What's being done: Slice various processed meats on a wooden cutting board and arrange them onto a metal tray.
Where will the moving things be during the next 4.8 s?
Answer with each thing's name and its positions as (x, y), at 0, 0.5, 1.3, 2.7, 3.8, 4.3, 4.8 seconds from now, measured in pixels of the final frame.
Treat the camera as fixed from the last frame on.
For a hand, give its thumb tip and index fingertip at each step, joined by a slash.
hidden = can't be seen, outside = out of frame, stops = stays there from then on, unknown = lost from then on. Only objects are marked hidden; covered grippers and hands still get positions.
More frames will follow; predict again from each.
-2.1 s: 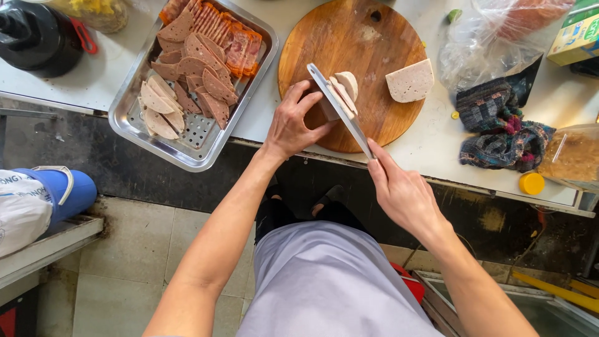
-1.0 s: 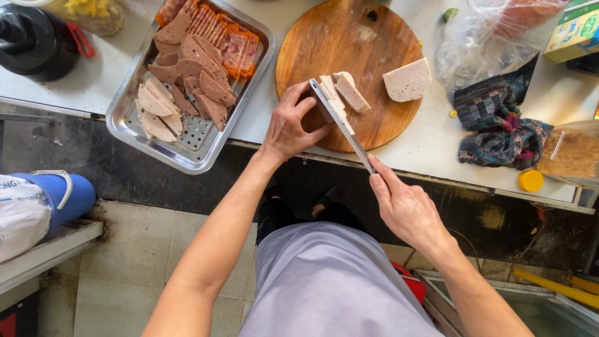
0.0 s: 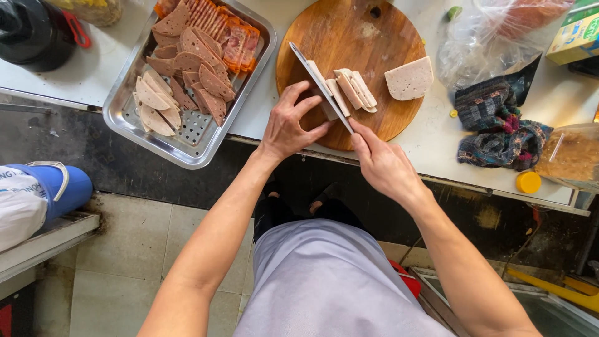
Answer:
large knife with wooden handle: (332, 101) (347, 137) (345, 134) (335, 118) (354, 98) (354, 139) (392, 129)
pale pork roll cut into oblong slices: (343, 94) (342, 98) (342, 94) (341, 88) (337, 81) (335, 71) (340, 72)
left hand: (326, 124)/(318, 97) (326, 123)/(316, 96) (325, 124)/(316, 95) (320, 121)/(313, 95) (330, 100)/(317, 64) (321, 72)/(325, 67) (358, 73)/(329, 36)
right hand: (357, 141)/(355, 123) (371, 175)/(368, 155) (369, 171)/(366, 154) (362, 155)/(360, 142) (373, 143)/(376, 117) (371, 174)/(373, 141) (398, 164)/(398, 144)

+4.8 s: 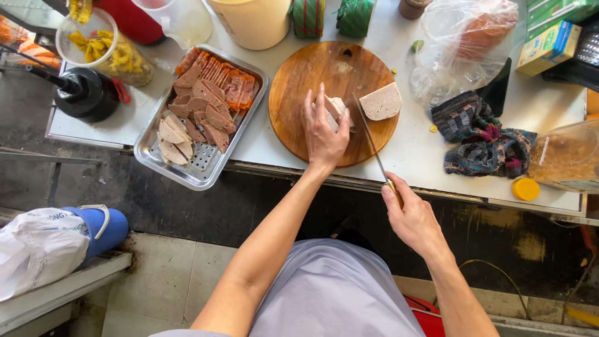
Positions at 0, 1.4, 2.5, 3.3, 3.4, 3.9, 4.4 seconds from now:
large knife with wooden handle: (377, 157) (304, 132) (372, 121) (356, 155) (354, 148) (359, 162) (352, 142)
pale pork roll cut into oblong slices: (333, 112) (193, 144) stops
half-round piece of pale pork roll: (381, 102) (381, 102) (330, 126) (332, 119) stops
left hand: (347, 112)/(320, 83) (240, 125)/(216, 97) (342, 140)/(334, 116) (337, 136)/(335, 119) stops
right hand: (383, 188)/(386, 172) (325, 146)/(316, 157) (375, 170)/(385, 142) (371, 190)/(374, 170) (369, 181)/(372, 162) (376, 200)/(379, 181) (367, 176)/(369, 159)

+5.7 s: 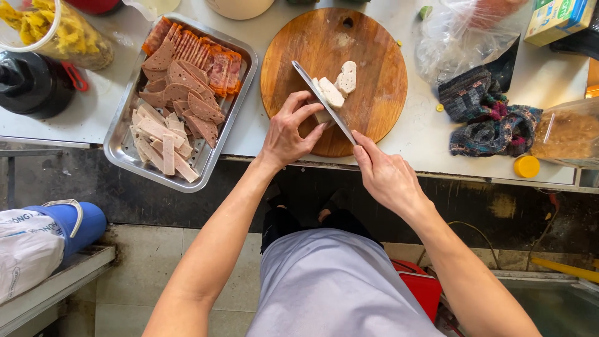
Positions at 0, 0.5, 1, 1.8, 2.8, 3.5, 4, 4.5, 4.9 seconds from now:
large knife with wooden handle: (337, 118) (351, 149) (348, 146) (347, 146) (347, 150) (341, 139) (337, 141) (336, 134) (346, 149)
half-round piece of pale pork roll: (323, 106) (325, 111) (321, 110) (321, 112) (319, 114) stops
left hand: (324, 127)/(321, 106) (323, 127)/(318, 106) (320, 127)/(314, 105) (319, 127)/(315, 105) (319, 129)/(313, 108) (316, 131)/(310, 110) stops
right hand: (358, 153)/(356, 133) (375, 185)/(372, 166) (375, 185)/(372, 165) (373, 185)/(371, 166) (374, 189)/(371, 168) (369, 177)/(365, 157) (364, 175)/(360, 158) (365, 169)/(360, 153) (371, 181)/(368, 165)

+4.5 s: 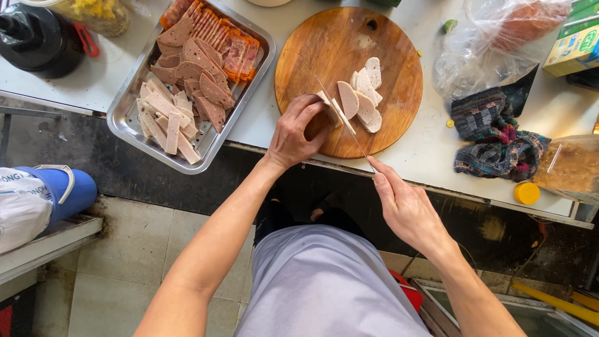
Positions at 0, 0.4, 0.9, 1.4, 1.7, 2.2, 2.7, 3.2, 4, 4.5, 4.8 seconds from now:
large knife with wooden handle: (352, 136) (359, 152) (359, 149) (342, 123) (352, 111) (347, 128) (342, 130) (347, 137) (341, 129) (336, 118) (331, 109)
half-round piece of pale pork roll: (334, 110) (333, 113) (333, 111) (332, 106) (324, 106) (323, 108) (321, 107) (323, 105) stops
right hand: (378, 175)/(373, 158) (381, 188)/(378, 171) (381, 183)/(376, 166) (365, 158)/(360, 144) (373, 150)/(367, 140) (370, 168)/(367, 154) (366, 170)/(363, 156) (372, 180)/(368, 164) (365, 167)/(361, 154) (359, 155)/(357, 145) (352, 146)/(350, 136)

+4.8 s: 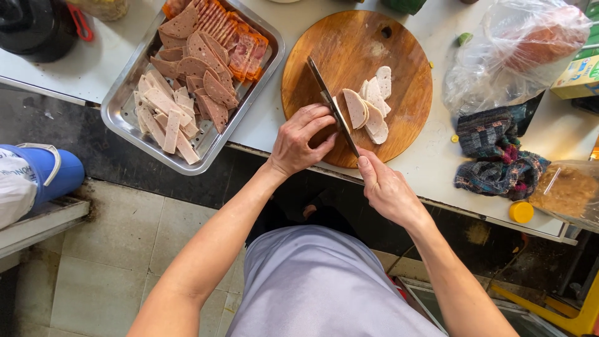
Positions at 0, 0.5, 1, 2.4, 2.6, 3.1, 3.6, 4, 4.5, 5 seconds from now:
large knife with wooden handle: (341, 119) (364, 121) (371, 132) (374, 156) (361, 154) (250, 147) (281, 127) (334, 101) (351, 78) (351, 78)
half-round piece of pale pork roll: (336, 111) (358, 110) (373, 96) (361, 100) (352, 87) (166, 106) (162, 108) (160, 127) stops
left hand: (333, 133)/(332, 117) (343, 130)/(337, 108) (348, 111)/(361, 109) (380, 100)/(362, 65) (360, 97)/(359, 76) (194, 99)/(180, 79) (198, 101)/(173, 77) (118, 98)/(80, 83) (139, 78)/(107, 53) (176, 66)/(153, 29)
right hand: (360, 158)/(356, 147) (384, 174)/(383, 151) (382, 179)/(391, 151) (393, 180)/(380, 190) (376, 177)/(362, 181) (266, 161)/(264, 174) (298, 147)/(293, 162) (342, 135)/(330, 122) (346, 124)/(359, 97) (337, 122)/(350, 93)

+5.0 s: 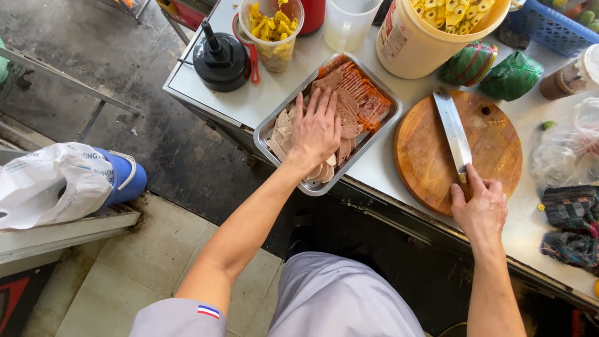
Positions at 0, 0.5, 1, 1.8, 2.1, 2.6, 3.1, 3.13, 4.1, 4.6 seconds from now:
metal tray of sliced meats: (328, 123) (328, 123) (328, 123) (365, 189) outside outside outside outside outside outside
pale pork roll cut into oblong slices: (282, 136) (282, 136) (282, 136) (304, 185) (515, 293) outside outside outside hidden hidden
half-round piece of pale pork roll: (320, 167) (320, 167) (320, 167) (326, 222) outside outside outside outside hidden hidden
left hand: (339, 116)/(331, 88) (339, 88)/(331, 70) (269, 116)/(255, 103) (275, 191)/(287, 198) (525, 297)/(518, 300) outside outside outside outside outside
right hand: (451, 188)/(467, 167) (400, 159)/(410, 143) (389, 106)/(395, 93) (454, 179)/(444, 173) outside outside outside outside outside outside

